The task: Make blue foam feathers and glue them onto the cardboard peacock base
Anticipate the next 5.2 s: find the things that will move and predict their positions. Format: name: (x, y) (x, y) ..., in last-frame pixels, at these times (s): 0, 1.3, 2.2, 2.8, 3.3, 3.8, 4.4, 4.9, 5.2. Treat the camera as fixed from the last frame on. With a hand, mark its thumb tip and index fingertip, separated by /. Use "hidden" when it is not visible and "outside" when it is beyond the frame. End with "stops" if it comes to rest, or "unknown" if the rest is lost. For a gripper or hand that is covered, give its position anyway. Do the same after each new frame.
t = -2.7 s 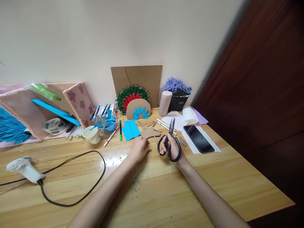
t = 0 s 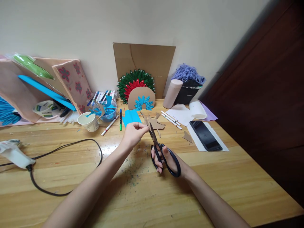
black-handled scissors: (158, 148) (157, 149) (155, 150) (154, 150) (155, 148) (155, 148) (166, 142) (154, 152) (154, 152)
thin cardboard sliver: (149, 127) (148, 127) (145, 125) (146, 125) (147, 126) (147, 127) (155, 134) (143, 123) (142, 124)
left hand: (150, 129)/(148, 131) (149, 128)/(147, 131) (146, 123)/(144, 126) (148, 125)/(145, 129) (150, 126)/(149, 128) (150, 128)/(148, 130) (156, 134)/(155, 136) (141, 123)/(141, 126) (142, 126)/(141, 128)
right hand: (165, 147)/(153, 158) (151, 152)/(154, 157) (152, 154)/(152, 159) (152, 155)/(152, 160) (151, 152)/(153, 157) (152, 151)/(153, 157) (158, 140)/(156, 145) (163, 153)/(150, 164) (162, 154)/(152, 164)

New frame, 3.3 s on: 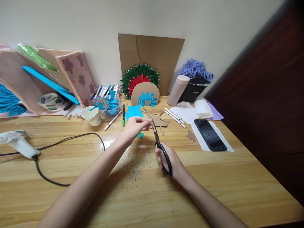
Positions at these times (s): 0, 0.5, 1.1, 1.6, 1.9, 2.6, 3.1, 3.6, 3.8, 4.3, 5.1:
black-handled scissors: (159, 145) (159, 144) (170, 139) (158, 148) (158, 149) (157, 148) stops
thin cardboard sliver: (152, 122) (151, 123) (159, 131) (147, 118) (146, 120) (146, 120) (146, 120) (147, 121) (147, 121) (146, 121) (148, 124)
left hand: (154, 122)/(153, 124) (154, 124)/(152, 126) (160, 131)/(159, 132) (145, 119)/(145, 122) (146, 121)/(145, 123) (146, 122)/(146, 124) (145, 121)/(145, 123) (146, 121)/(145, 124) (148, 122)/(146, 125) (147, 122)/(145, 126) (148, 125)/(147, 128)
right hand: (155, 149)/(156, 154) (155, 147)/(155, 154) (162, 137)/(159, 142) (168, 150)/(152, 160) (166, 150)/(155, 161) (162, 151)/(155, 159) (154, 152)/(153, 159) (159, 153)/(153, 160) (158, 152)/(153, 160) (150, 152)/(153, 157) (148, 150)/(150, 157)

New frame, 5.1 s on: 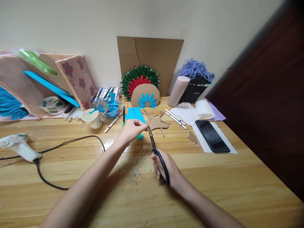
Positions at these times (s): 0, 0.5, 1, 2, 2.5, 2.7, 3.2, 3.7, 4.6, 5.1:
thin cardboard sliver: (148, 126) (148, 128) (150, 127) (145, 120) (146, 122) stops
left hand: (148, 127)/(147, 131) (149, 129)/(147, 133) (150, 129)/(148, 132) (145, 121)/(144, 123) (145, 123)/(145, 124) stops
right hand: (148, 153)/(151, 160) (153, 154)/(153, 161) (150, 152)/(154, 157) (171, 150)/(150, 159) (163, 154)/(152, 161) (162, 154)/(152, 162) (162, 154)/(152, 161) (162, 154)/(152, 161) (155, 156)/(153, 161) (153, 155)/(153, 160)

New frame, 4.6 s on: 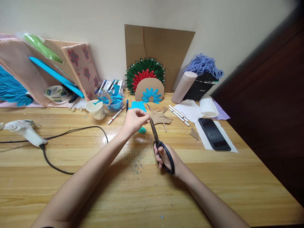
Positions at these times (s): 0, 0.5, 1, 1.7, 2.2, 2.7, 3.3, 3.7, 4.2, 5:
black-handled scissors: (158, 143) (158, 143) (158, 143) (158, 143) (159, 142) (161, 141) (160, 143) (159, 142) (159, 142) (179, 131)
thin cardboard sliver: (150, 116) (150, 116) (150, 116) (152, 118) (152, 117) (155, 123) (153, 126) stops
left hand: (149, 117)/(149, 118) (149, 117)/(149, 118) (150, 118)/(150, 120) (151, 119)/(151, 122) (152, 120)/(152, 122) (157, 124)/(156, 126) (155, 129)/(154, 129) (154, 130)/(153, 130) (155, 128)/(153, 129) (153, 126)/(151, 126)
right hand: (158, 147)/(154, 153) (156, 147)/(155, 152) (159, 147)/(155, 154) (160, 146)/(155, 153) (158, 145)/(156, 152) (153, 144)/(157, 150) (165, 144)/(156, 154) (160, 145)/(156, 152) (152, 145)/(156, 151) (186, 124)/(174, 134)

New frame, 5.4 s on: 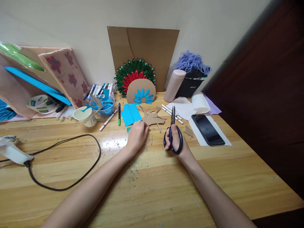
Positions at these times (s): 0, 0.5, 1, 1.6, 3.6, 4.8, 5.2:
black-handled scissors: (172, 130) (174, 130) (176, 129) (173, 130) (185, 123) (167, 134) (167, 134)
thin cardboard sliver: (150, 129) (158, 132) (159, 132) (145, 122) hidden (141, 130) (149, 135)
left hand: (148, 127)/(147, 129) (156, 133)/(157, 134) (156, 134)/(157, 133) (146, 122)/(147, 123) (149, 89)/(153, 95) (137, 131)/(141, 132) (145, 136)/(147, 139)
right hand: (172, 124)/(167, 135) (164, 128)/(164, 132) (166, 127)/(164, 130) (172, 124)/(163, 131) (182, 117)/(176, 125) (155, 133)/(157, 134) (153, 136)/(155, 135)

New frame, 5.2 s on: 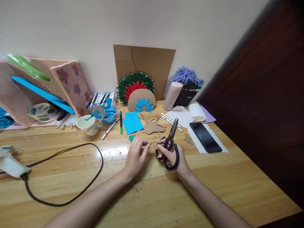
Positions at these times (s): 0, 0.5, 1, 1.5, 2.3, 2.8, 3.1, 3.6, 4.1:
black-handled scissors: (170, 142) (171, 143) (170, 144) (171, 142) (175, 136) (177, 136) (173, 138) (170, 142) (171, 142)
thin cardboard sliver: (153, 143) (154, 145) (154, 147) (153, 146) (151, 145) (156, 150) (155, 147) stops
left hand: (149, 145)/(151, 147) (151, 144)/(151, 149) (153, 145)/(152, 149) (150, 144)/(150, 149) (148, 144)/(147, 148) (154, 153)/(153, 154) (153, 149)/(151, 151) (153, 148)/(153, 151) (153, 147)/(152, 149)
right hand: (157, 145)/(158, 143) (161, 142)/(161, 145) (160, 143)/(160, 146) (162, 140)/(162, 144) (171, 133)/(166, 139) (171, 133)/(169, 138) (167, 136)/(165, 141) (159, 146)/(164, 146) (158, 146)/(162, 146)

